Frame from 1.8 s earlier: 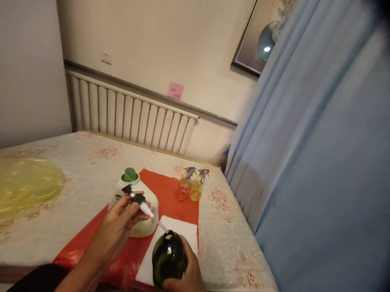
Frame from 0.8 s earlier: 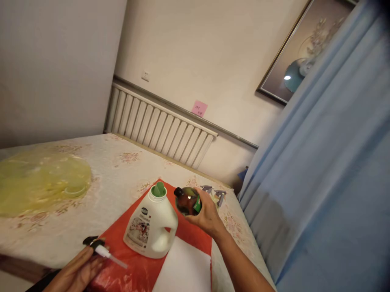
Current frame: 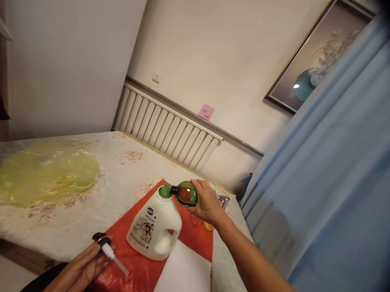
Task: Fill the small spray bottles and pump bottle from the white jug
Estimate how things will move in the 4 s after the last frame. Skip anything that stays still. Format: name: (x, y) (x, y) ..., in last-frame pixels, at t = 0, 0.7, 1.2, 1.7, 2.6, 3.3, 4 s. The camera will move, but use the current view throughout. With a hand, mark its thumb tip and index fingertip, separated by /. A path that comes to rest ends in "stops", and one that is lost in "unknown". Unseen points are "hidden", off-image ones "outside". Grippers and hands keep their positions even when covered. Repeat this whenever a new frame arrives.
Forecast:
dark green round bottle: (186, 194) (186, 192) (186, 192) (186, 192) (183, 189) stops
right hand: (191, 205)/(188, 183) (192, 202)/(187, 182) (193, 202)/(186, 181) (193, 200)/(186, 181) (194, 195)/(184, 178) (191, 190)/(180, 177) (189, 187)/(179, 178)

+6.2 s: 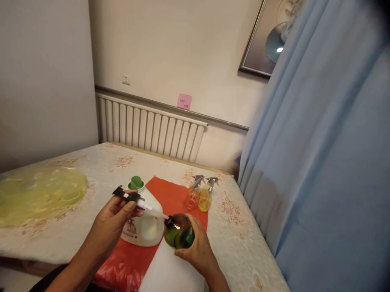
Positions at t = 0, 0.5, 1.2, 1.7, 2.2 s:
dark green round bottle: (180, 232) (185, 237) (184, 242) (178, 246) (171, 252)
black pump head with tube: (135, 199) (173, 217) (173, 220) (173, 223) (164, 225)
left hand: (136, 200)/(135, 191) (176, 221)/(176, 212) unknown
right hand: (178, 254)/(185, 214) (183, 260)/(189, 220) (182, 265)/(188, 224) (173, 269)/(181, 228) (165, 274)/(174, 232)

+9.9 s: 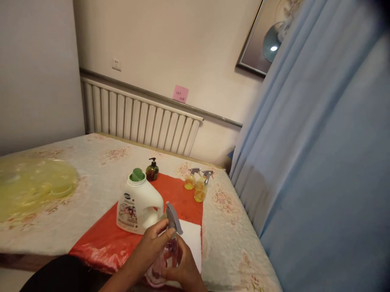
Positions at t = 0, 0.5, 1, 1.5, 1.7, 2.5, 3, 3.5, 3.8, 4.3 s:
grey trigger spray head with tube: (173, 221) (171, 222) (172, 219) (172, 220) (172, 222) (171, 232) (169, 227) (166, 227) (168, 228) (165, 225)
left hand: (176, 227)/(175, 234) (171, 233)/(175, 232) (169, 231)/(173, 221) (160, 229)/(164, 220) (157, 231)/(164, 230) (170, 241)/(175, 229) (170, 244)/(169, 226) (168, 248)/(167, 232) (166, 246)/(170, 237) (166, 243)/(172, 231)
right hand: (161, 275)/(164, 239) (160, 274)/(165, 234) (158, 274)/(168, 232) (160, 273)/(166, 234) (161, 270)/(166, 235) (152, 285)/(159, 244) (153, 284)/(162, 238) (153, 286)/(161, 240) (153, 285)/(161, 239) (153, 287)/(164, 237)

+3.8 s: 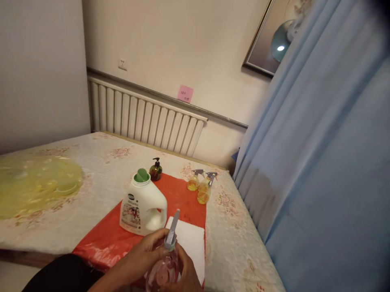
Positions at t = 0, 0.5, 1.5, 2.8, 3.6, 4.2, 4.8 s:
clear pink spray bottle: (163, 273) (163, 271) (164, 267) (162, 267) (174, 209) (163, 179) (160, 175)
grey trigger spray head with tube: (172, 231) (169, 228) (161, 215) hidden (79, 235) stops
left hand: (171, 250)/(175, 241) (171, 247)/(176, 234) (168, 231)/(169, 218) unknown
right hand: (157, 291)/(165, 242) outside/(167, 240) (158, 288)/(164, 245) (155, 282)/(164, 245) (171, 220)/(174, 196) (168, 187)/(165, 169) (168, 181)/(162, 166)

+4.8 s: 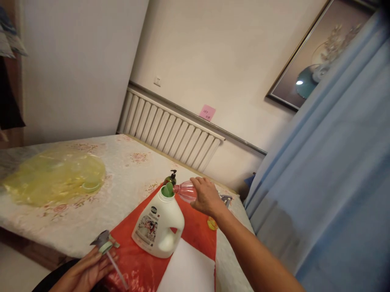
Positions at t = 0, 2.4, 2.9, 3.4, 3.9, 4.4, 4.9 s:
clear pink spray bottle: (188, 192) (186, 188) (184, 187) (181, 186) (181, 186) (181, 186) (190, 206)
grey trigger spray head with tube: (103, 241) (104, 242) (104, 242) (104, 242) (104, 242) (103, 243) (109, 227)
left hand: (104, 254)/(110, 237) (102, 245)/(111, 237) unknown
right hand: (195, 200)/(190, 182) (198, 193)/(189, 178) (195, 190)/(185, 176) (191, 188)/(182, 174) (190, 188)/(181, 175) (192, 190)/(183, 176) (190, 216)/(193, 195)

